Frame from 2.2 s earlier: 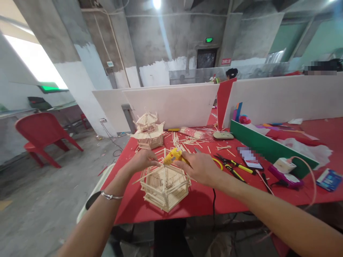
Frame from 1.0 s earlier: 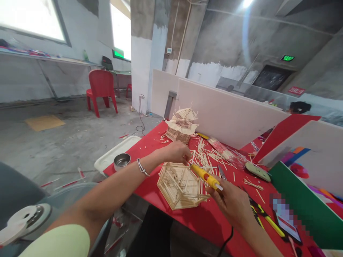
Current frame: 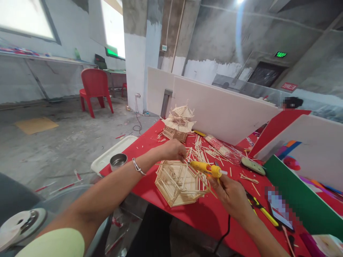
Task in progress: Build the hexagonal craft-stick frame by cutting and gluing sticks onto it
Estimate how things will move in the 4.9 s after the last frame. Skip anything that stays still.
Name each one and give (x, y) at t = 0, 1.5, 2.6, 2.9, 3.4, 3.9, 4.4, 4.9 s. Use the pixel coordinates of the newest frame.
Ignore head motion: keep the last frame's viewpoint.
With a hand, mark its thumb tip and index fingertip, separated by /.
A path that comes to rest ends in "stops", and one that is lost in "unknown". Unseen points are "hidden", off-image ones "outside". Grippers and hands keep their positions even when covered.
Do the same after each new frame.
yellow hot glue gun: (207, 168) (209, 165) (210, 164) (210, 164) (210, 164) (210, 164) (209, 161) (210, 157)
right hand: (210, 179)/(215, 186) (213, 174)/(214, 179) (213, 173)/(215, 178) (213, 172)/(215, 177) (213, 172)/(215, 178) (214, 172)/(215, 177) (214, 168)/(214, 172) (212, 164)/(217, 168)

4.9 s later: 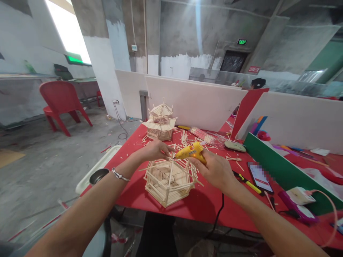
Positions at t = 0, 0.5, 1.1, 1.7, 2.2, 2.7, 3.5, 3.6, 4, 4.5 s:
right hand: (192, 158)/(199, 159) (192, 159)/(197, 156) (194, 158)/(196, 153) stops

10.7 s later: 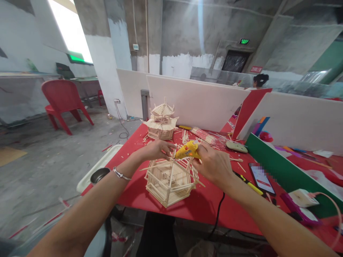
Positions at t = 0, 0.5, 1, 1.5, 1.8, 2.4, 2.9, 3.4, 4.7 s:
left hand: (171, 159)/(172, 160) (171, 160)/(172, 160) (171, 159)/(172, 160) (170, 159)/(172, 159) (170, 159)/(172, 159) (171, 159)/(172, 160) (170, 159)/(173, 158) (164, 160)/(161, 162) (165, 162)/(158, 168)

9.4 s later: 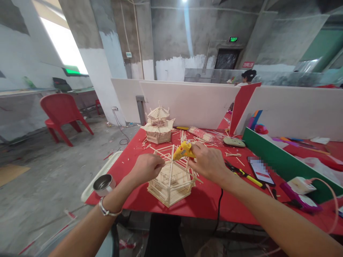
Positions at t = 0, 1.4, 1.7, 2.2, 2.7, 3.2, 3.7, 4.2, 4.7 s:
left hand: (163, 164)/(161, 170) (166, 157)/(168, 160) stops

